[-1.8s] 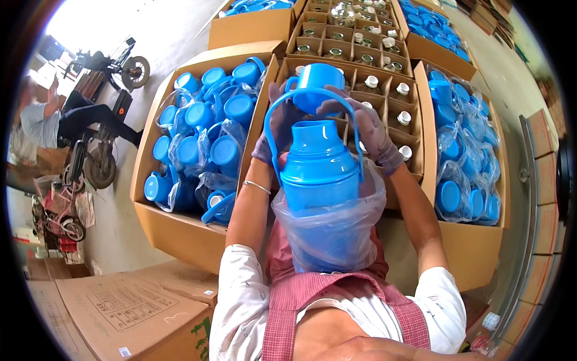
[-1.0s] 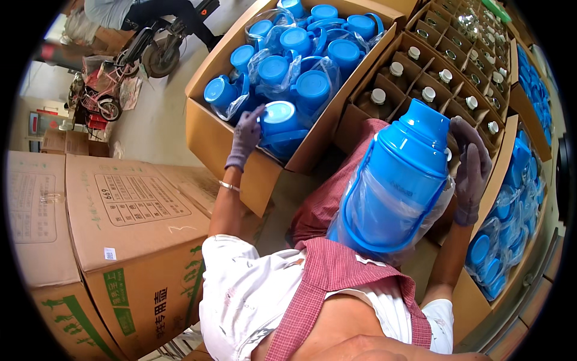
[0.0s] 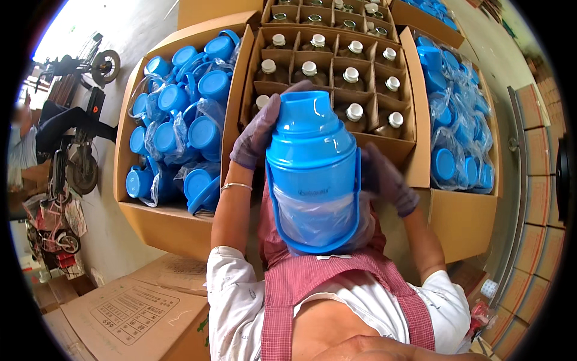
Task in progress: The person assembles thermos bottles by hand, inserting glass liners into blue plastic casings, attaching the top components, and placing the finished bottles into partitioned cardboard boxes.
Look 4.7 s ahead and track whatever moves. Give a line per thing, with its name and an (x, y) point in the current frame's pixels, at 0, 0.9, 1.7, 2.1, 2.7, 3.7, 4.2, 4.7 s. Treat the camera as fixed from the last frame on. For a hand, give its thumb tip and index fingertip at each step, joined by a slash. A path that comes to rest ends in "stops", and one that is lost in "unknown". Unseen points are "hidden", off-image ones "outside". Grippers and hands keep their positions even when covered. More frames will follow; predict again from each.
blue thermos casing in plastic bag: (315, 200) (309, 197) (286, 192) (293, 179) stops
blue thermos shoulder with spout: (308, 125) (298, 124) (263, 124) (202, 87) (203, 99) (274, 30) (283, 36) outside
silver glass liner with white stopper: (262, 106) (262, 106) (262, 106) (273, 109) (280, 33) (269, 40) (280, 40) (259, 32)
left hand: (272, 92)/(307, 89) (235, 94)/(251, 82) (226, 91)/(237, 80) (191, 97)/(178, 96) (190, 102)/(185, 106) (285, 29)/outside (293, 44)/(238, 0) outside
right hand: (366, 146)/(344, 153) (311, 90)/(311, 74) (270, 89)/(277, 59) (264, 95)/(258, 74) (280, 17)/outside (315, 36)/(304, 30) (318, 38)/(308, 32) outside

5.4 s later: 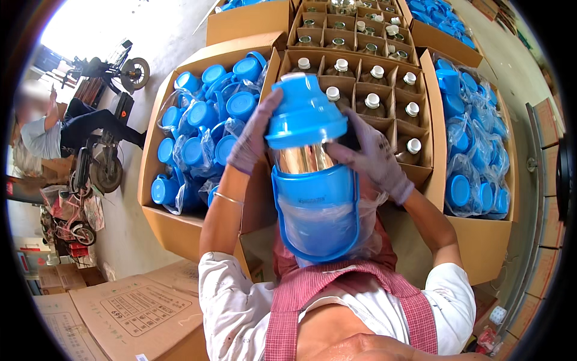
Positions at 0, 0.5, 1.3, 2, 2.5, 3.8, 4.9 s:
blue thermos casing in plastic bag: (316, 213) (323, 219) (364, 227) (367, 228) (367, 236) (359, 233) (344, 244)
blue thermos shoulder with spout: (303, 113) (314, 149) (405, 163) (413, 173) (421, 204) (398, 190) (374, 197)
left hand: (277, 92)/(288, 90) (297, 133)/(303, 127) (366, 227)/(368, 213) (388, 267)/(391, 246) (357, 227)/(364, 218) (351, 243)/(354, 234) (385, 255)/(389, 253)
right hand: (329, 149)/(342, 111) (308, 135)/(321, 109) (419, 148)/(428, 138) (422, 156)/(414, 124) (433, 194)/(421, 148) (394, 166)/(388, 138) (363, 181)/(353, 150)

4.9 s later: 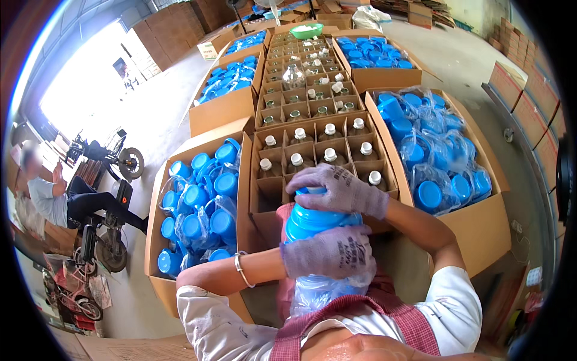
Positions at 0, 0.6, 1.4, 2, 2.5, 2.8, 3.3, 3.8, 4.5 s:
blue thermos casing in plastic bag: (323, 271) (313, 237) (312, 226) (317, 230) (316, 233) (245, 193) (182, 234) (187, 256) (204, 271)
blue thermos shoulder with spout: (317, 215) (273, 263) (274, 264) hidden hidden hidden (230, 206) (183, 206) (195, 263)
left hand: (354, 264)/(357, 261) (268, 225)/(272, 219) (265, 226)/(270, 220) (269, 233)/(269, 226) (269, 237)/(271, 227) (238, 256)/(241, 242) (213, 251)/(208, 241) (201, 247)/(206, 227) (202, 258)/(204, 252)
right hand: (301, 204)/(293, 187) (368, 218)/(349, 206) (364, 218)/(350, 206) (357, 219)/(354, 206) (347, 220)/(334, 207) (281, 165)/(276, 140) (231, 208)/(235, 181) (173, 198)/(162, 186) (228, 218)/(219, 207)

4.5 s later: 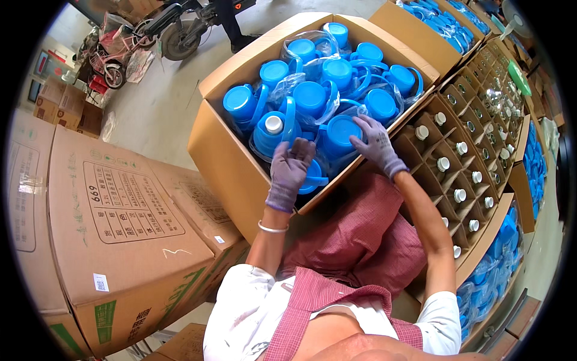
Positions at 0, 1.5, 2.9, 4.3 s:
blue thermos casing in plastic bag: (247, 122) (400, 245) (386, 264) (389, 263)
blue cup lid: (240, 101) (472, 148) (247, 125) (275, 135)
blue thermos shoulder with spout: hidden (447, 197) (429, 214) (432, 216)
left hand: (283, 142)/(294, 139) (486, 100)/(486, 98) (263, 126)/(240, 114) (436, 187)/(437, 178)
right hand: (351, 136)/(355, 117) (417, 279)/(463, 201) (465, 218)/(458, 195) (451, 209)/(456, 185)

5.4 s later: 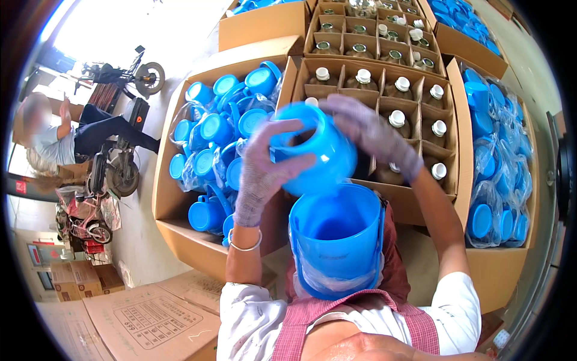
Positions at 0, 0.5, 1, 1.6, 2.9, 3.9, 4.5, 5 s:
blue thermos shoulder with spout: (311, 149) (257, 136) (270, 108) (309, 64) (318, 83) (263, 15) (276, 63) (299, 116)
silver glass liner with white stopper: hidden (355, 113) (344, 84) (323, 124) (313, 79) (307, 89) (324, 162) (321, 188)
left hand: (306, 157)/(291, 125) (246, 150)/(242, 146) (241, 119)/(226, 106) (306, 61)/(252, 32) (323, 94)/(274, 39) (200, 2)/outside (211, 61)/(243, 32) (264, 102)/(278, 79)
right hand: (336, 129)/(331, 102) (352, 112)/(351, 90) (338, 61)/(351, 21) (358, 60)/(343, 55) (369, 50)/(351, 64) (334, 4)/(309, 28) (358, 79)/(340, 50) (352, 139)/(346, 119)

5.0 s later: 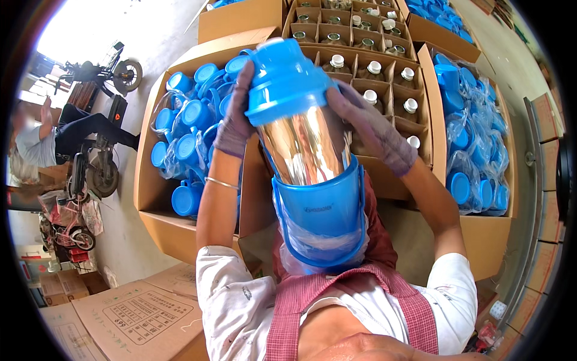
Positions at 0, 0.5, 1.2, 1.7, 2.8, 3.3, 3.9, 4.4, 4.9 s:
blue thermos casing in plastic bag: (321, 218) (325, 218) (336, 221) (355, 221) (359, 215) (349, 230) (345, 237) (348, 231) (342, 229)
blue thermos shoulder with spout: (284, 83) (320, 143) (332, 161) (398, 168) (401, 183) (396, 202) (381, 211) (386, 199) (363, 174)
silver glass liner with white stopper: (305, 146) (314, 112) (331, 121) hidden hidden hidden hidden hidden hidden
left hand: (253, 72)/(264, 56) (291, 125)/(305, 127) (312, 136)/(326, 136) (345, 194)/(348, 194) (381, 268)/(372, 253) (342, 246)/(351, 245) (316, 233)/(329, 243) (334, 241)/(354, 215) (376, 243)/(392, 232)
right hand: (332, 92)/(325, 87) (343, 122)/(340, 108) (338, 149)/(339, 113) (398, 136)/(406, 120) (398, 159)/(394, 133) (411, 185)/(395, 141) (388, 202)/(367, 154) (388, 196)/(367, 149) (366, 160)/(360, 127)

